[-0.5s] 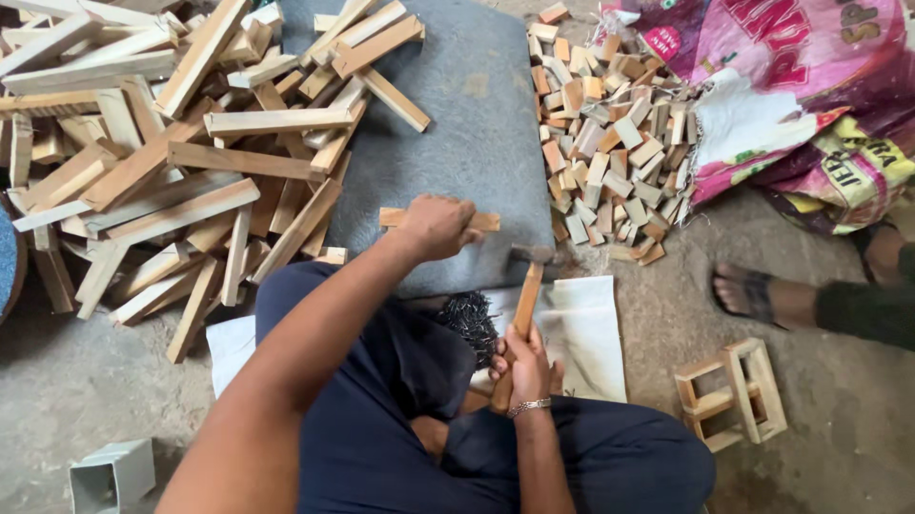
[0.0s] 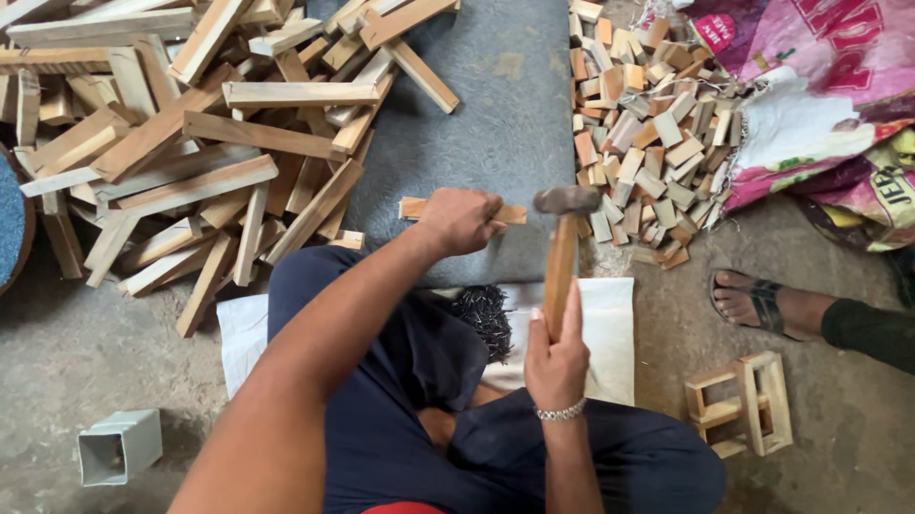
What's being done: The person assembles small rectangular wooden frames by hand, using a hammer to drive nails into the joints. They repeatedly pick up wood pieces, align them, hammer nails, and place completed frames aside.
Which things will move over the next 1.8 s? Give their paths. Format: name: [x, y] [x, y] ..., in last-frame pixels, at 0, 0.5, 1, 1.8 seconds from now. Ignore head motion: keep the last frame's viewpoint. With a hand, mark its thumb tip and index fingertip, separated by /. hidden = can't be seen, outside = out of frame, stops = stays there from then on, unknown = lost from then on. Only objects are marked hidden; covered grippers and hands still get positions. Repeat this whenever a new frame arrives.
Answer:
wooden-handled hammer: [562, 264] [810, 415] [565, 278] [509, 256]
rectangular wooden frame: [462, 213] [464, 205] [438, 184] [425, 192]
left hand: [502, 225]/[487, 217] [504, 218]/[492, 208] [479, 212]/[477, 176] [456, 218]/[452, 160]
right hand: [537, 313]/[578, 279] [700, 355]/[796, 349] [535, 320]/[568, 296] [490, 294]/[519, 272]

